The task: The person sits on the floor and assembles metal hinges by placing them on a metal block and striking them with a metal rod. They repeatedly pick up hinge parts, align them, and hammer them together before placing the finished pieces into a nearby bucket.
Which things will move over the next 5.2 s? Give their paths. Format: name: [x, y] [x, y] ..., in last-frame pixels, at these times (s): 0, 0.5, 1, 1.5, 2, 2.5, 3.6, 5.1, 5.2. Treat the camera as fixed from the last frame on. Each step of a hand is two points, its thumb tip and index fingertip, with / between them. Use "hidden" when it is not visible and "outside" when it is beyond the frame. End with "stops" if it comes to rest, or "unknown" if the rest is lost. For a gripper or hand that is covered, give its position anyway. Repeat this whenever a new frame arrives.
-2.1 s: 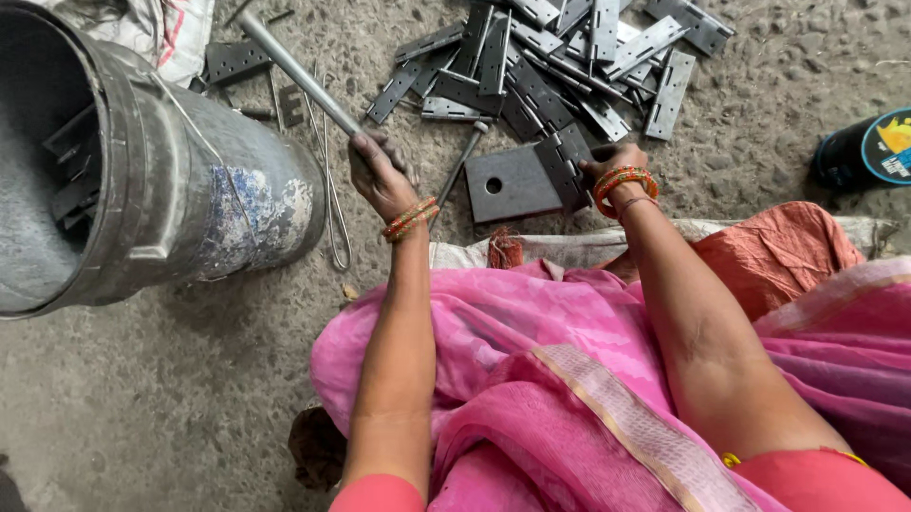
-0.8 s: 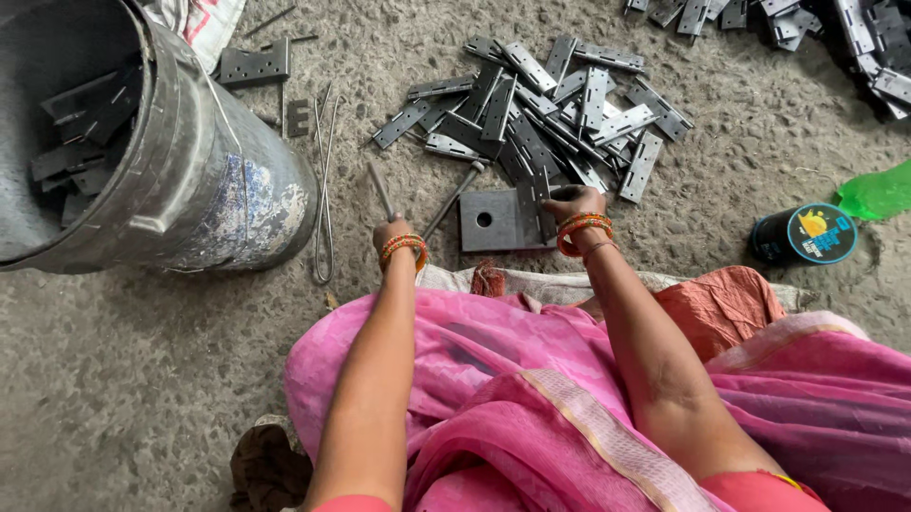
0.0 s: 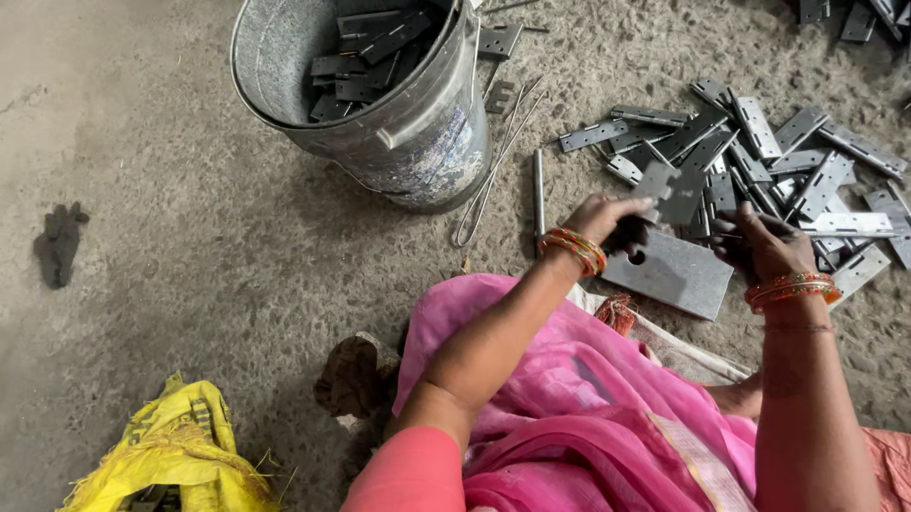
steel hinge: [669, 192] hidden hidden hidden hidden hidden hidden [333, 73] [333, 73]
steel hinge: [856, 274] [856, 274] [856, 274] [861, 274] [858, 305] [720, 270] [697, 269] [698, 260] [699, 262]
left hand: [650, 196]/[650, 216] [574, 115]/[585, 108] [669, 244]/[676, 250] [663, 228]/[672, 231] [667, 248]/[670, 249] [672, 273]/[698, 234] [646, 286]/[647, 267] [677, 239]/[681, 237] [680, 249]/[682, 248]
right hand: [747, 210]/[731, 217] [904, 254]/[899, 253] [847, 306]/[867, 304] [817, 302]/[874, 307] [852, 313]/[865, 313] [744, 246]/[724, 247] [688, 229]/[689, 240] [737, 237]/[718, 236] [735, 237]/[718, 236]

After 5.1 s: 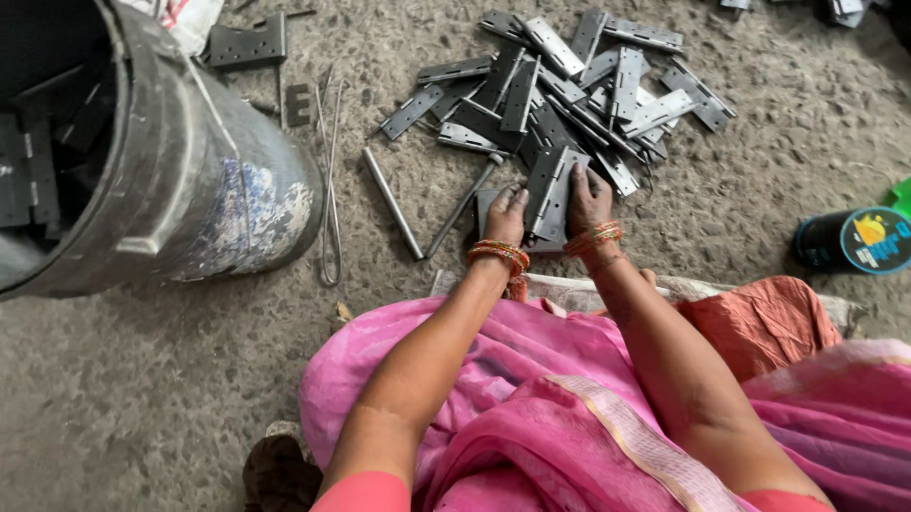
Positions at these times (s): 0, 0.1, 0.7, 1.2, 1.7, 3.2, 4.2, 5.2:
steel hinge: [552, 195] [555, 195] [553, 214] [562, 210] [557, 211] [543, 234] [543, 234] [554, 207]
steel hinge: [616, 171] [616, 171] [621, 172] [616, 167] [631, 195] [538, 193] [544, 185] [542, 199]
left hand: [528, 179]/[532, 175] [535, 187]/[537, 184] [526, 196]/[510, 186] [540, 176]/[535, 172] [548, 186]/[546, 183] [529, 215]/[514, 206] [524, 182]/[524, 162] [542, 235]/[540, 225]
right hand: [576, 157]/[562, 160] [575, 156]/[562, 160] [612, 174]/[640, 159] [601, 182]/[633, 168] [612, 167]/[614, 178] [534, 176]/[524, 184] [561, 162]/[549, 163] [551, 193]/[589, 182]

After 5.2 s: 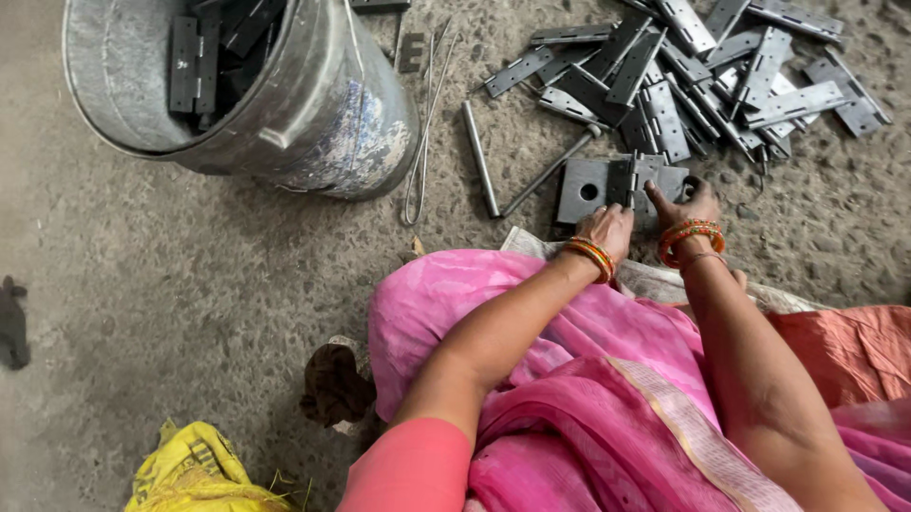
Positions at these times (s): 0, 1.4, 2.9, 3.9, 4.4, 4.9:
plain metal rod: [480, 158] [478, 150] [571, 5] [604, 107] [523, 137] [518, 112]
steel hinge: [648, 192] [676, 167] [633, 188] [640, 190] [654, 184] [665, 170]
steel hinge: [636, 182] [685, 156] [631, 180] [638, 183] [658, 176] [673, 154]
left hand: [626, 221]/[626, 211] [490, 182]/[474, 182] [559, 132]/[567, 121] [604, 184]/[605, 157] [533, 161]/[536, 177] [626, 178]/[615, 163]
right hand: [646, 180]/[692, 176] [664, 163]/[688, 145] [615, 191]/[621, 177] [622, 193]/[628, 181] [639, 183]/[648, 172] [672, 158]/[677, 150]

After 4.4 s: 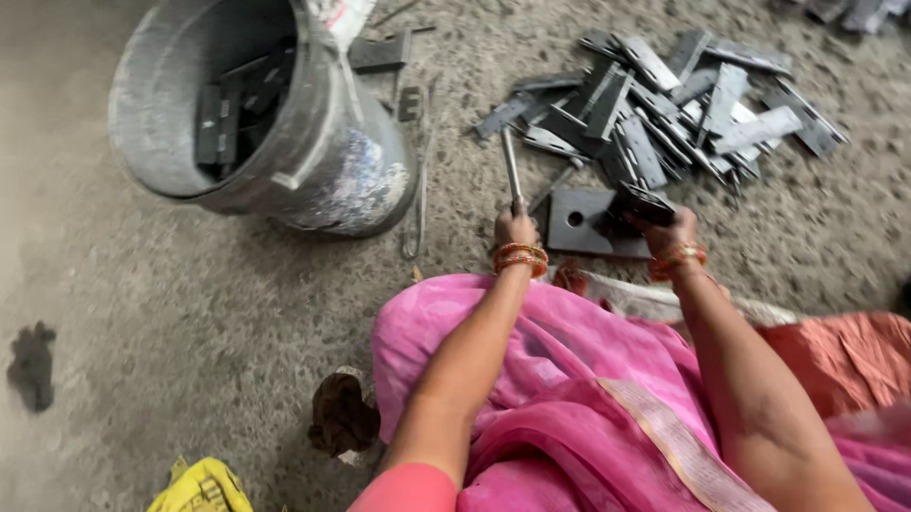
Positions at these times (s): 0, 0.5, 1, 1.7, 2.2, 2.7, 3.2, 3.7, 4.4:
plain metal rod: [512, 174] [505, 154] stops
steel hinge: [641, 210] [648, 197] [537, 95] [234, 89] stops
steel hinge: [645, 203] [655, 182] [537, 86] [226, 72] stops
steel hinge: hidden hidden hidden hidden hidden [615, 91] [635, 180] [603, 173] [643, 188]
left hand: [524, 195]/[529, 209] [611, 206]/[601, 193] [517, 147]/[520, 145] [561, 184]/[570, 192] [598, 111]/[594, 121] [616, 117]/[619, 119] [644, 195]/[639, 195] [597, 200]/[588, 179] [652, 190]/[633, 188]
right hand: [626, 210]/[634, 200] [653, 186]/[657, 178] [685, 131]/[666, 107] [692, 174]/[700, 170] unknown

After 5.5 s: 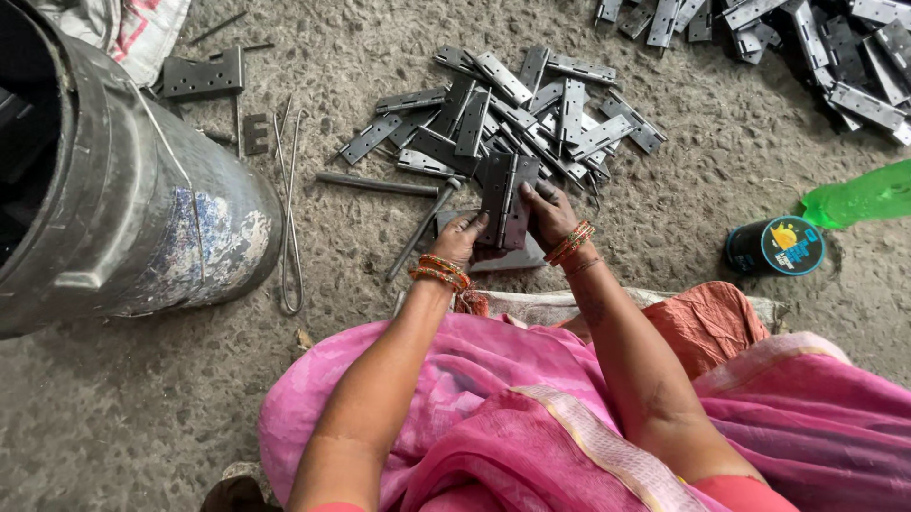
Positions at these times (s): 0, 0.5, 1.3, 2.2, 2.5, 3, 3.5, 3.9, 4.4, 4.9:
steel hinge: [505, 202] [506, 237] [508, 236] [506, 236] [512, 239] [502, 239] stops
steel hinge: hidden hidden hidden [608, 176] [580, 194] [467, 213] [456, 219] [474, 175] [456, 182] [461, 199]
left hand: [488, 210]/[495, 211] [492, 215]/[480, 205] [504, 199]/[497, 193] [494, 189]/[490, 185] [506, 202]/[497, 198] [484, 209]/[479, 202] [460, 242]/[451, 235] [476, 202]/[462, 199] [454, 200]/[443, 193] [464, 229]/[452, 219]
right hand: [525, 182]/[513, 179] [511, 218]/[512, 215] [594, 169]/[592, 116] [602, 170]/[613, 166] [584, 162]/[581, 165] [500, 209]/[509, 192] [507, 216]/[513, 209] [502, 203]/[505, 197] [498, 223]/[499, 211] [501, 209]/[502, 200]

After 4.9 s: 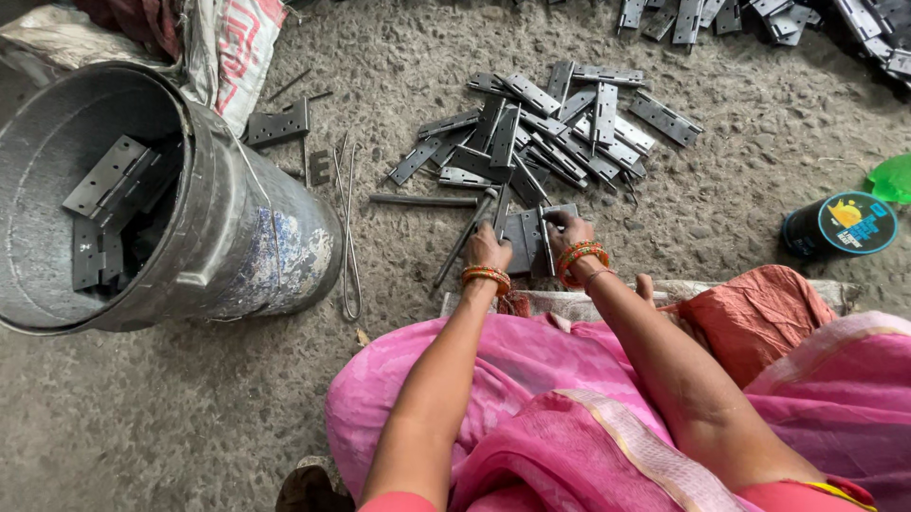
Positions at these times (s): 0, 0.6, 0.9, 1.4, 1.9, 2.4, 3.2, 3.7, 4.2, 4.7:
long metal bolt with head: [461, 242] [461, 242] [461, 242] [461, 242] [461, 242] [461, 242] [471, 229] [472, 225] [481, 205] [593, 154]
steel hinge: [542, 240] [539, 241] [539, 241] [539, 241] [539, 241] [534, 235] [509, 244] [509, 244] [509, 244] hidden
steel hinge: [501, 209] [545, 198] [551, 195] [558, 195] [546, 240] [535, 228] [512, 239] [512, 239] [512, 239] hidden
steel hinge: hidden hidden hidden hidden [602, 209] [609, 223] [596, 223] [577, 230] stops
left hand: [505, 236]/[494, 228] [537, 225]/[532, 220] [546, 225]/[533, 210] [554, 221]/[534, 194] [519, 219]/[502, 207] [549, 283]/[550, 235] [449, 258]/[440, 247] [464, 245]/[452, 244] [476, 223]/[466, 227] [571, 185]/[563, 176]
right hand: [540, 215]/[541, 207] [553, 178]/[536, 186] [563, 179]/[544, 195] [572, 177]/[551, 194] [591, 182]/[602, 184] [586, 207]/[609, 193] [585, 217]/[598, 197] [575, 226]/[588, 210] [582, 223]/[594, 207] [580, 230]/[595, 222]

